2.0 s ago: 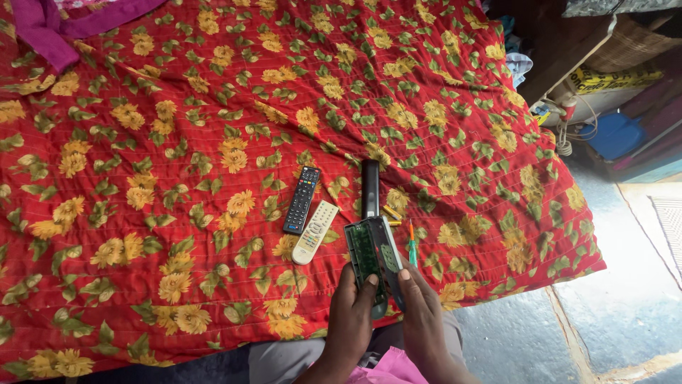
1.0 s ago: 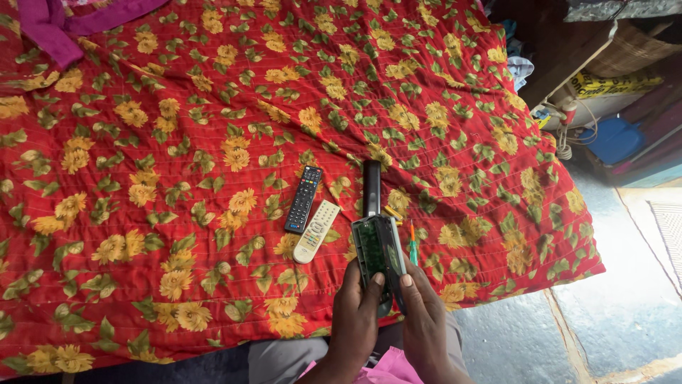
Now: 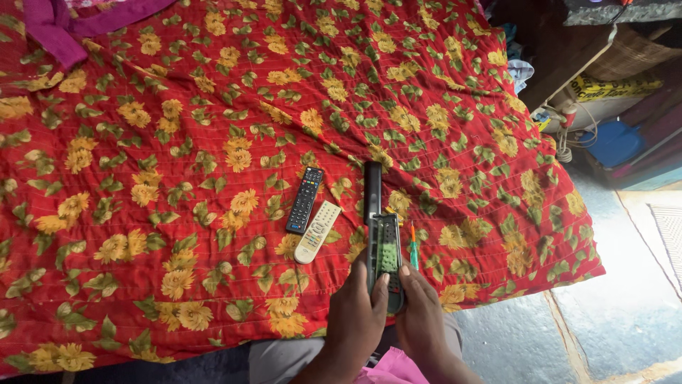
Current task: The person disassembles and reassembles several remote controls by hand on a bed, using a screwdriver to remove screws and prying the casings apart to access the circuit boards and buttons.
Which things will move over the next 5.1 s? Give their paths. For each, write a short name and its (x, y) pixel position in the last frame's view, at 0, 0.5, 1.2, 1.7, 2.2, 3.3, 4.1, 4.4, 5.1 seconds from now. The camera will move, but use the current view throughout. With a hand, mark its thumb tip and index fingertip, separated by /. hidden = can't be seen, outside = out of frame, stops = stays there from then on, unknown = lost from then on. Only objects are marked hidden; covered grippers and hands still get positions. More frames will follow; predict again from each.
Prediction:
grey remote back shell with green circuit board: (372, 262) (348, 256) (359, 265) (355, 264) (366, 267) (365, 272) (366, 290) (384, 299) (385, 297)
grey remote front shell: (388, 262) (386, 265) (381, 267) (377, 269) (379, 268) (372, 268) (373, 290) (390, 305) (396, 298)
left hand: (384, 278)/(369, 252) (355, 263)/(353, 255) (352, 260)/(365, 253) (360, 268)/(364, 257) (374, 274)/(377, 253) (362, 274)/(381, 258) (371, 290)/(380, 260) (397, 330)/(405, 275) (395, 325)/(393, 258)
right hand: (407, 272)/(390, 257) (405, 267)/(384, 254) (395, 272)/(386, 254) (385, 278)/(378, 255) (379, 282)/(381, 253) (374, 296)/(382, 266) (379, 316)/(376, 281) (385, 323)/(382, 299) (379, 314)/(397, 285)

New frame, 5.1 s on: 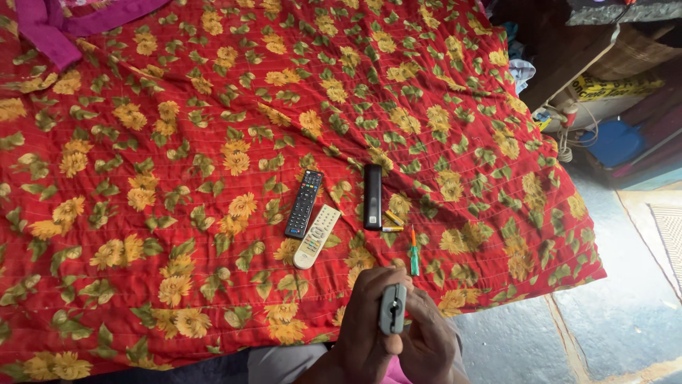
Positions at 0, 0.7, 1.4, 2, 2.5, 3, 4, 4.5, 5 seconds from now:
grey remote back shell with green circuit board: (387, 309) (382, 301) (384, 299) (388, 299) (354, 286) (358, 290) (339, 283) (340, 276) (343, 279)
grey remote front shell: (399, 310) (396, 301) (399, 300) (413, 295) (385, 280) (372, 279) (379, 257) (375, 251) (375, 251)
grey and green rubber keypad: hidden hidden hidden hidden (386, 279) (373, 275) (379, 254) (374, 249) (374, 249)
left hand: (399, 343)/(396, 270) (396, 350)/(391, 262) (382, 335)/(392, 250) (409, 334)/(382, 249) (350, 265)/(359, 243) (358, 259)/(359, 250) (303, 253)/(341, 234) (303, 258)/(335, 233) (308, 267)/(338, 234)
right hand: (381, 325)/(399, 295) (383, 319)/(390, 286) (384, 323)/(392, 285) (395, 325)/(397, 294) (396, 301)/(388, 262) (378, 287)/(371, 263) (385, 263)/(387, 245) (345, 299)/(358, 260) (344, 302)/(354, 270)

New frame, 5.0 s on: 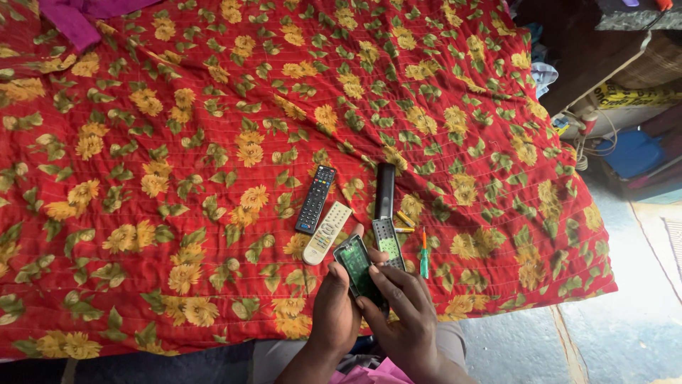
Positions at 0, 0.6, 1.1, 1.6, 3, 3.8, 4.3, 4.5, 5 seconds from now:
grey remote back shell with green circuit board: (361, 277) (351, 280) (358, 282) (363, 280) (365, 264) stops
left hand: (327, 264)/(357, 231) (338, 261)/(352, 242) (354, 266)/(362, 263) (363, 275)/(361, 281) (366, 271)/(367, 262) stops
right hand: (360, 301)/(374, 269) (354, 304)/(364, 272) (372, 297)/(370, 279) (375, 297)/(375, 281) (370, 308)/(371, 280) (393, 281)/(399, 265) (390, 268)/(401, 251) (405, 273)/(407, 258) (403, 275)/(415, 254)

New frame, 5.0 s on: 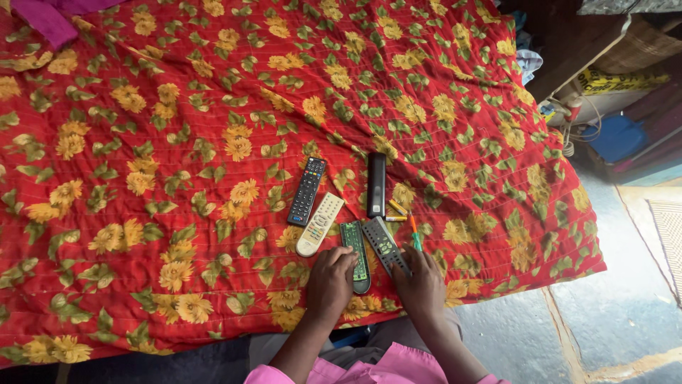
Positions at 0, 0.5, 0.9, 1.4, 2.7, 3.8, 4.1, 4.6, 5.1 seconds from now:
grey and green rubber keypad: (385, 245) (391, 239) (390, 238) (388, 235) (377, 253) (379, 259) (381, 261) (381, 257) (381, 255)
left hand: (356, 262)/(355, 256) (354, 262)/(355, 255) (349, 264)/(357, 253) (350, 264)/(357, 252) (345, 269)/(366, 245) (350, 270)/(371, 250) stops
right hand: (395, 265)/(406, 245) (375, 270)/(376, 260) (397, 251)/(402, 239) (401, 242)/(401, 235) (372, 261)/(379, 248) (388, 246)/(388, 232) (381, 250)/(382, 231) (383, 235)/(384, 229) (385, 240)/(385, 227)

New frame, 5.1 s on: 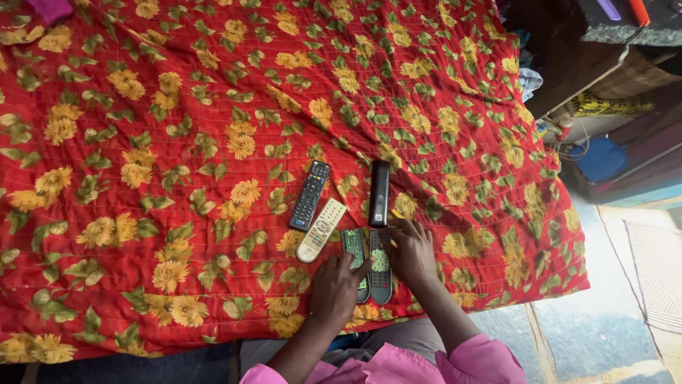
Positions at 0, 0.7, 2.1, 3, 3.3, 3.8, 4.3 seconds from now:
grey remote back shell with green circuit board: (355, 265) (354, 265) (356, 268) (350, 273) (357, 267) (373, 270) (388, 278)
grey remote front shell: (380, 267) (380, 267) (378, 268) (378, 274) (383, 246) stops
grey and green rubber keypad: (379, 261) (380, 262) (378, 264) (379, 270) (386, 249) stops
left hand: (348, 278)/(370, 260) (349, 279)/(369, 260) (350, 270)/(351, 242) (352, 262)/(339, 259) (351, 261)/(344, 263) (372, 272)/(365, 269) (387, 273)/(377, 258)
right hand: (384, 246)/(384, 233) (397, 245)/(390, 232) (376, 281)/(378, 255) (375, 288)/(381, 262) (364, 299)/(374, 268) (369, 294)/(384, 259) (378, 298)/(395, 270)

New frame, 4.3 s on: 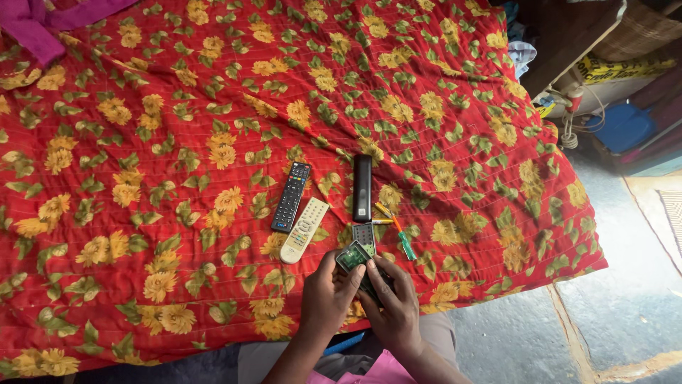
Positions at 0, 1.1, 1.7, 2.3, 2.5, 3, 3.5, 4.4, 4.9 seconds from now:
grey remote back shell with green circuit board: (365, 272) (376, 277) (355, 276) (360, 266) (363, 259) stops
grey remote front shell: (364, 239) (364, 239) (364, 239) (364, 239) (364, 239) (364, 239) (363, 260) stops
left hand: (363, 267)/(355, 253) (366, 270)/(361, 242) (351, 264)/(342, 248) (359, 245)/(359, 249) (366, 257)/(367, 258) (355, 255)/(355, 254) (363, 246)/(356, 255) (363, 246)/(347, 251) (362, 246)/(346, 237)
right hand: (359, 293)/(371, 263) (366, 285)/(380, 263) (352, 292)/(362, 265) (359, 279)/(367, 257) (363, 274)/(369, 254) (362, 266)/(368, 256) (367, 259)/(377, 246) (364, 263)/(372, 246) (363, 264)/(372, 247)

